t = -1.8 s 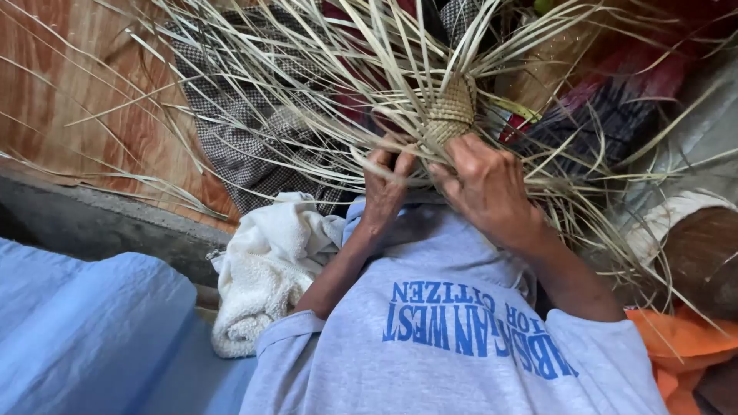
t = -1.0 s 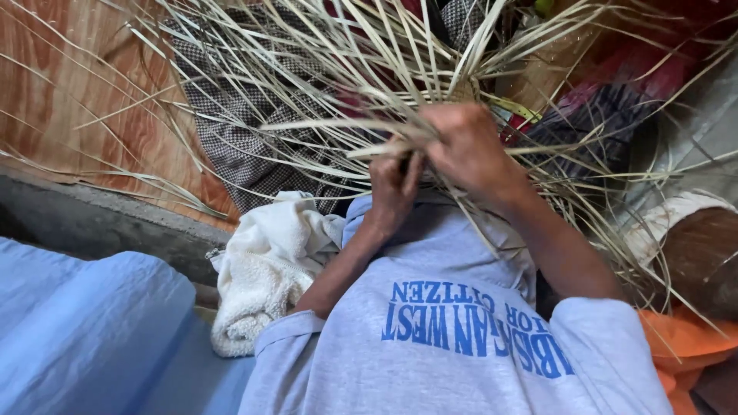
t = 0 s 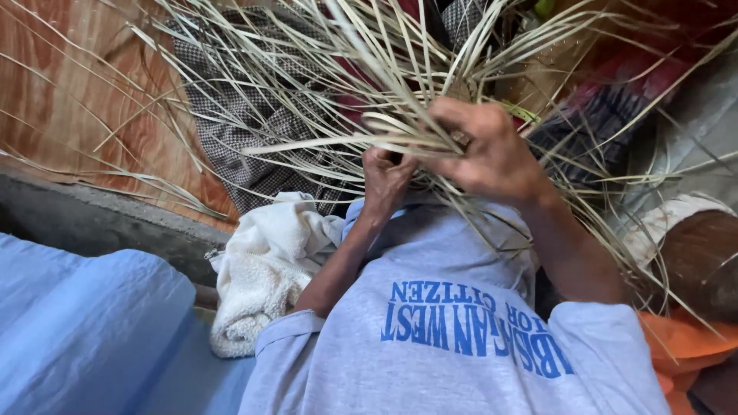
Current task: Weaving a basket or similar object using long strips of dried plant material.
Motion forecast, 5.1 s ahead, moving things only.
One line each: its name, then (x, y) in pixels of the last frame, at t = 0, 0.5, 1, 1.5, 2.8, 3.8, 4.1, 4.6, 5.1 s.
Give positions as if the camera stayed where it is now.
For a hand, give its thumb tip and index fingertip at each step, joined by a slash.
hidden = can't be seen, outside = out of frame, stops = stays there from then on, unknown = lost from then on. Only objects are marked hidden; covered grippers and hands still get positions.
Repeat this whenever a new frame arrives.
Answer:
left hand: (415, 153)/(417, 164) (418, 140)/(419, 142) (421, 144)/(418, 158) (424, 138)/(415, 152) (424, 137)/(415, 129) (425, 135)/(419, 130) (412, 109)/(400, 118) (311, 2)/outside (85, 15)/outside
right hand: (415, 160)/(422, 144) (479, 207)/(484, 160) (429, 174)/(440, 167) (418, 187)/(412, 158) (427, 149)/(437, 140) (409, 207)/(440, 126) (453, 178)/(452, 163) (452, 186)/(451, 180) (462, 188)/(456, 182)

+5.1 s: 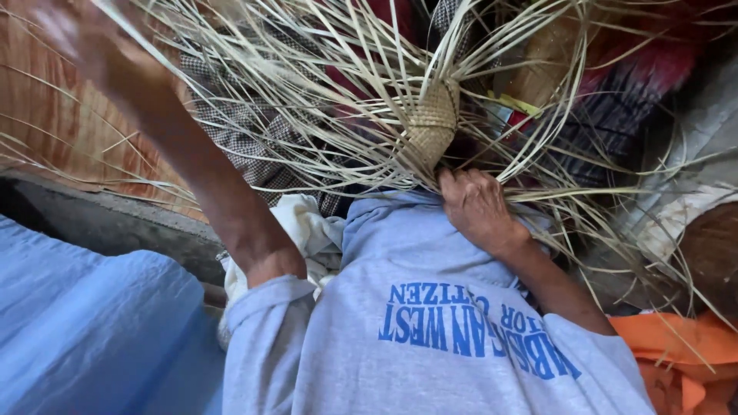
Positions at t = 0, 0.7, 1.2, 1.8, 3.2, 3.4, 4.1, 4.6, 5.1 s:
partly woven straw basket with long loose strips: (430, 124) (428, 119) (423, 118) (414, 121) (408, 128) (412, 129) (391, 140) stops
left hand: (81, 27)/outside (409, 141)/(403, 147) (395, 139)/(381, 134) (339, 133)/(346, 123) (399, 144)/(374, 145) (404, 144)/(374, 146) (392, 143)/(369, 153) (403, 133)/(336, 113) (407, 136)/(327, 109)
right hand: (456, 187)/(450, 181) (455, 191)/(457, 179) (579, 282)/(606, 209) (411, 191)/(425, 128) (406, 202)/(417, 142) (434, 184)/(438, 146) (390, 140)/(371, 145) (405, 123)/(416, 131) (467, 115)/(465, 117)

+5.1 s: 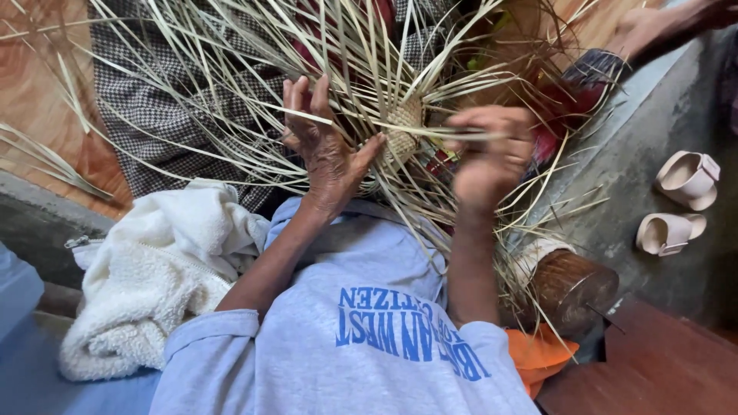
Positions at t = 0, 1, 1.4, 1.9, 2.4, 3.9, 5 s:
partly woven straw basket with long loose strips: (398, 131) (400, 129) (398, 131) (388, 119) (394, 115) (394, 119) (398, 121)
left hand: (394, 132)/(328, 78) (391, 218)/(393, 209) (360, 126)/(351, 129) (310, 126)/(298, 127) (330, 99)/(323, 84) (358, 135)/(352, 131) (363, 136)/(348, 140)
right hand: (491, 120)/(485, 122) (567, 113)/(523, 118) (408, 168)/(413, 101) (372, 169)/(397, 126) (377, 166)/(406, 122) (378, 168)/(401, 126) (373, 171)/(404, 159)

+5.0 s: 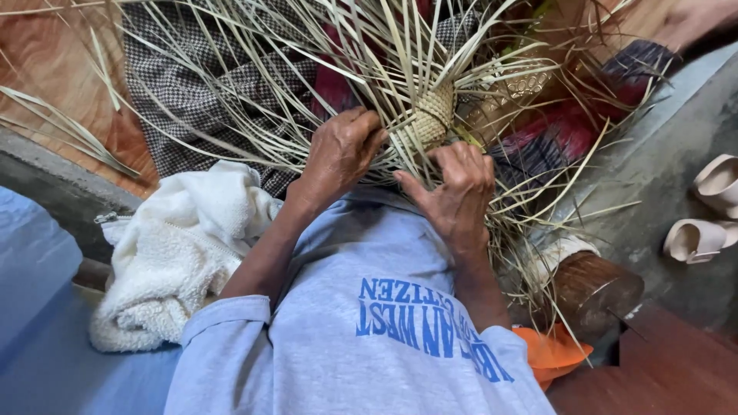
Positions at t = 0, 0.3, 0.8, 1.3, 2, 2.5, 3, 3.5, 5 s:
left hand: (389, 135)/(374, 138) (391, 141)/(380, 150) (389, 140)/(377, 154) (390, 142)/(381, 153) (393, 144)/(383, 158) (393, 147)/(383, 156) (386, 149)/(386, 156) (400, 153)/(392, 163) (396, 157)/(393, 158)
right hand: (396, 171)/(429, 160) (407, 184)/(420, 181) (392, 182)/(381, 176) (385, 165)/(382, 158) (419, 157)/(420, 153) (506, 120)/(492, 122) (649, 138)/(700, 150) (416, 152)/(427, 162) (385, 167)/(385, 162)

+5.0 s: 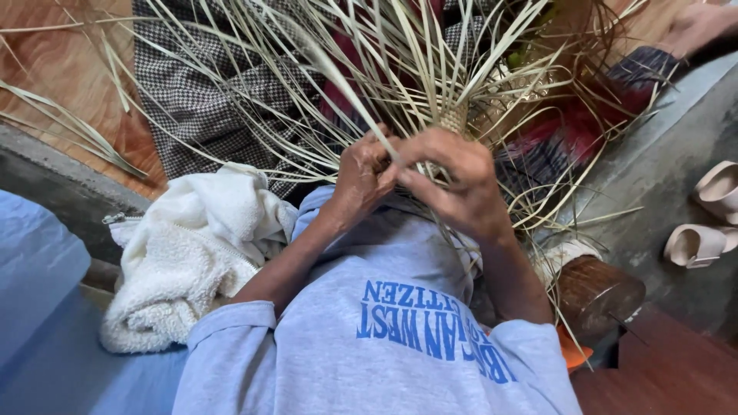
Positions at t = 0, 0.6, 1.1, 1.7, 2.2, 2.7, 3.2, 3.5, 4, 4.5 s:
left hand: (404, 161)/(401, 162) (406, 148)/(409, 156) (408, 149)/(411, 158) (407, 149)/(415, 146) (408, 144)/(417, 148) (412, 150)/(409, 165) (413, 144)/(407, 163) (412, 140)/(412, 158) (425, 148)/(416, 156) (421, 150)/(422, 150)
right hand: (394, 173)/(394, 168) (451, 184)/(450, 187) (419, 182)/(425, 176) (414, 190)/(409, 155) (404, 136)/(405, 132) (438, 177)/(440, 168) (422, 174)/(438, 174) (427, 180)/(433, 175) (416, 165)/(416, 146) (429, 134)/(429, 128)

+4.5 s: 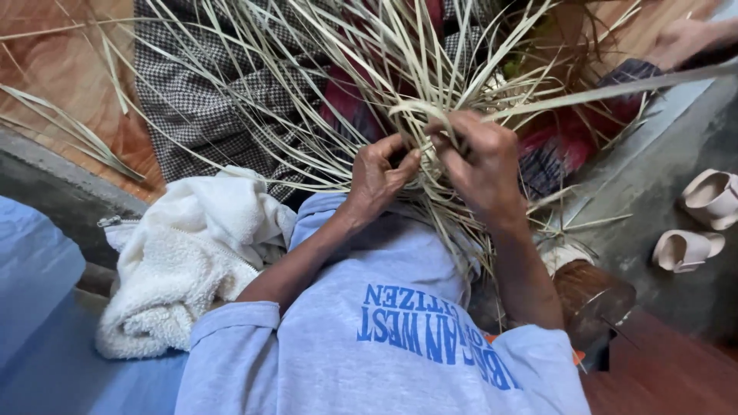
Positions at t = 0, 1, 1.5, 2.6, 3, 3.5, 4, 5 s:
left hand: (420, 151)/(421, 151) (414, 143)/(420, 156) (415, 142)/(420, 144) (420, 148)/(418, 143) (420, 146)/(420, 148) (421, 149)/(423, 150) (423, 145)/(420, 148) (427, 153)/(426, 134)
right hand: (428, 135)/(428, 129) (445, 186)/(450, 159) (435, 176)/(443, 165) (452, 193)/(454, 152) (419, 130)/(437, 141) (446, 152)/(460, 135) (447, 182)/(458, 177) (452, 156)/(460, 141)

